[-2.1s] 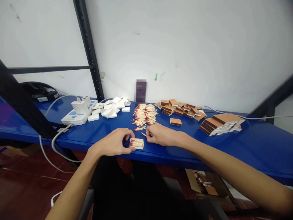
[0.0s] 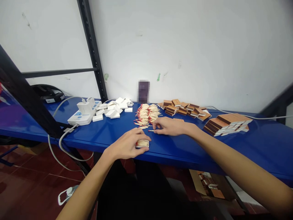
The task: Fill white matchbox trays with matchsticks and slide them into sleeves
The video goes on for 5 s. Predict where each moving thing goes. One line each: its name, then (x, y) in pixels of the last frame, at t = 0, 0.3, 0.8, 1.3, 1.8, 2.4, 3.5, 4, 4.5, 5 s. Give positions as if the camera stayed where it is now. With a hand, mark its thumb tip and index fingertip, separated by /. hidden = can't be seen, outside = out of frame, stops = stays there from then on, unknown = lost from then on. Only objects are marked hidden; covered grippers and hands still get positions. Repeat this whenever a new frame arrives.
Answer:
red-tipped matchstick: (152, 131) (152, 131) (143, 137) hidden hidden hidden hidden hidden hidden hidden
red-tipped matchstick: hidden hidden hidden (142, 129) (140, 130) (145, 140) hidden hidden hidden hidden
left hand: (148, 149)/(151, 143) (149, 149)/(153, 142) (142, 148)/(141, 136) (140, 147)/(138, 136) (139, 140)/(138, 130) (143, 149)/(141, 139) (144, 148)/(139, 140) stops
right hand: (155, 132)/(156, 131) (156, 132)/(157, 134) (148, 140)/(151, 141) (148, 130)/(146, 129) (145, 129)/(145, 132) (151, 139)/(153, 141) (146, 128)/(147, 130) (150, 130)/(152, 132) (149, 131)/(150, 133) (150, 138)/(152, 140)

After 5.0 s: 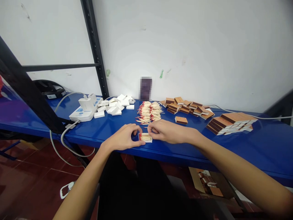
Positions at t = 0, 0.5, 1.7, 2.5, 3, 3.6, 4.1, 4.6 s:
red-tipped matchstick: (146, 128) (148, 128) (144, 135) hidden hidden hidden hidden hidden
red-tipped matchstick: hidden hidden hidden hidden (145, 126) (148, 131) (146, 135) hidden
red-tipped matchstick: hidden hidden hidden hidden hidden (139, 121) (142, 127) (145, 135)
left hand: (146, 144)/(141, 137) (146, 144)/(141, 137) (146, 143)/(140, 137) (137, 125)/(140, 124) (136, 126)/(139, 120) (139, 121)/(138, 124) (141, 128)/(139, 130) (146, 137)/(144, 137)
right hand: (153, 135)/(154, 138) (152, 128)/(152, 128) (150, 138)/(151, 141) (154, 125)/(156, 127) (149, 125)/(149, 126) (153, 131)/(155, 133) (150, 137)/(152, 140) (153, 124)/(155, 124)

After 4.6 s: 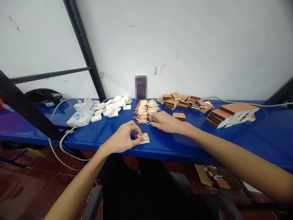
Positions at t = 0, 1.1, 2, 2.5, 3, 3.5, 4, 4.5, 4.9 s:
brown matchbox sleeve: (179, 116) (179, 116) (179, 116) (179, 116) (179, 116) (179, 116) (178, 116) (159, 138) (154, 139)
left hand: (143, 138)/(141, 137) (134, 129)/(135, 130) (143, 142)/(141, 133) (143, 145)/(139, 138) (144, 144)/(141, 138) (145, 143)/(140, 138) (142, 146)/(145, 137) (142, 145)/(144, 135) (141, 145)/(143, 136)
right hand: (150, 122)/(152, 123) (150, 124)/(151, 125) (148, 137)/(152, 140) (146, 136)/(147, 138) (145, 138)/(146, 138) (147, 139)/(143, 139) (182, 119)/(175, 115) (162, 142)/(159, 137) (158, 143)/(156, 138)

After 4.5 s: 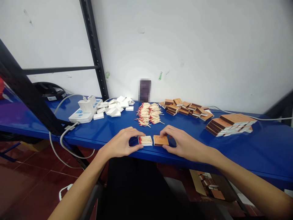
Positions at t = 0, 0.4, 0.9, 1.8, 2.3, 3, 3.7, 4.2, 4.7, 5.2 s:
brown matchbox sleeve: (161, 141) (156, 141) (156, 141) (146, 141) (218, 113) hidden hidden hidden hidden hidden
empty white matchbox tray: hidden hidden hidden hidden (117, 113) (117, 113) (117, 117) (125, 127) (137, 137) (134, 134)
brown matchbox sleeve: hidden hidden hidden hidden hidden hidden (202, 107) (174, 125) (177, 125) (177, 125)
left hand: (143, 146)/(146, 137) (142, 146)/(144, 137) (142, 146)/(148, 142) (144, 148)/(148, 132) (144, 145)/(145, 137) (119, 120)/(119, 116) (120, 122)/(119, 116) (128, 129)/(128, 132) (141, 140)/(139, 141) (138, 138)/(141, 129)
right hand: (163, 145)/(161, 140) (159, 145)/(157, 140) (158, 147)/(155, 140) (148, 148)/(140, 147) (214, 116)/(212, 112) (201, 111)/(202, 109) (203, 111)/(204, 108) (170, 125)/(167, 120) (141, 123)/(144, 123) (146, 128)/(146, 130)

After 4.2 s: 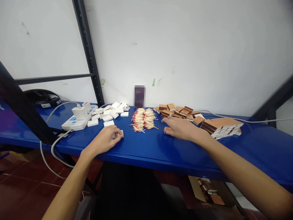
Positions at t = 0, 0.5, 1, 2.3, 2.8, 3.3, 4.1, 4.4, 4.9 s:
empty white matchbox tray: (119, 134) (131, 143) stops
small bunch of matchsticks: hidden (134, 127) (136, 133) (138, 132) (138, 131) (138, 132) (140, 132) (139, 132) (137, 133)
left hand: (122, 135)/(122, 138) (134, 146)/(133, 147) (131, 145)/(134, 135) (137, 134)/(135, 132) (136, 134)/(136, 131) (136, 135)/(135, 132) (136, 135)/(134, 134) (136, 135)/(134, 132) (128, 127)/(133, 127)
right hand: (164, 130)/(161, 125) (136, 129)/(138, 129) (140, 134)/(140, 135) (142, 132)/(143, 134) (142, 133)/(139, 129) (142, 134)/(141, 131) (144, 127)/(141, 128) (142, 127)/(141, 128) (144, 131)/(143, 133)

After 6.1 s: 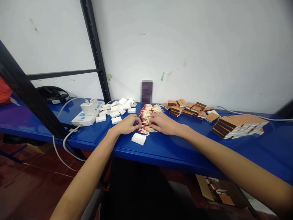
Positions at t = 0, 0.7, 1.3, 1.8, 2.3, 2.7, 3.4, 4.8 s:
left hand: (142, 126)/(141, 127) (142, 123)/(142, 124) (144, 121)/(141, 123) (140, 122)/(140, 125) (140, 124)/(142, 123) (140, 123)/(140, 125) (146, 119)/(146, 116) (148, 119)/(149, 118)
right hand: (149, 125)/(151, 128) (159, 123)/(161, 125) (159, 124)/(162, 127) (164, 126)/(165, 128) (163, 131)/(163, 131) (159, 125)/(159, 126) (155, 118)/(156, 118) (159, 123)/(156, 122)

